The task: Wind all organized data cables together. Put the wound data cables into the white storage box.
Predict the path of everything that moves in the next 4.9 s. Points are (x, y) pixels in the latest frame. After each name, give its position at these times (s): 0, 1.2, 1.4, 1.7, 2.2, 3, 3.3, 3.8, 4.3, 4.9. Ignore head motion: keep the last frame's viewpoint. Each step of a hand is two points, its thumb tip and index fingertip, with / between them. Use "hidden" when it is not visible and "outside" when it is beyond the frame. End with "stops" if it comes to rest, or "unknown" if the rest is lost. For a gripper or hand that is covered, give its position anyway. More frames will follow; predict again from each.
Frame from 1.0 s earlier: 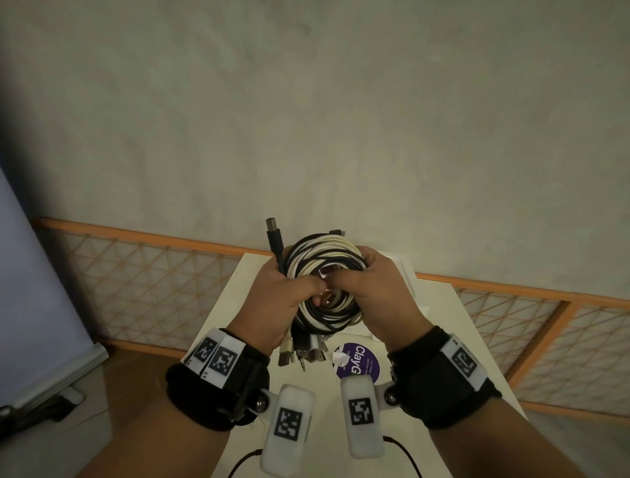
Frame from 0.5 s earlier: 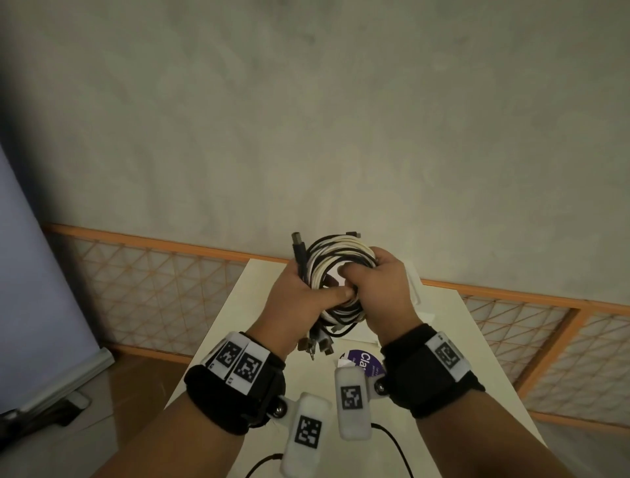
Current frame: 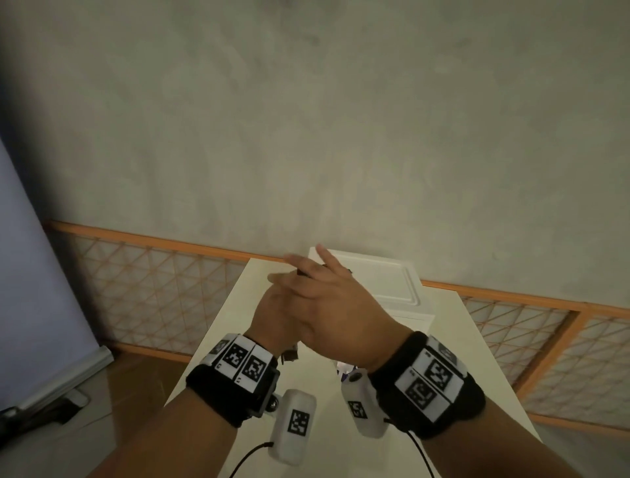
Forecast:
coiled bundle of black and white data cables: (292, 347) (326, 309) (317, 306) (313, 318) (280, 335) (275, 326) (294, 331) (329, 333) (336, 317) (351, 357)
white storage box drawer: hidden (400, 319) (400, 319) (400, 319) (400, 319) (370, 338) (362, 345) stops
left hand: (318, 299)/(314, 280) (329, 300)/(331, 283) (313, 300)/(320, 285) (306, 313)/(310, 301) (273, 333)/(271, 324) (273, 326)/(267, 307) (290, 327)/(290, 308) (336, 334)/(337, 310) (315, 374)/(313, 331) (303, 365)/(307, 361)
right hand: (296, 312)/(271, 290) (316, 278)/(323, 256) (318, 283)/(324, 285) (313, 295)/(318, 297) (359, 326)/(346, 337) (356, 369)/(356, 364) (352, 354)/(345, 344) (326, 329)/(307, 288) (346, 306)/(340, 292) (351, 344)/(346, 335)

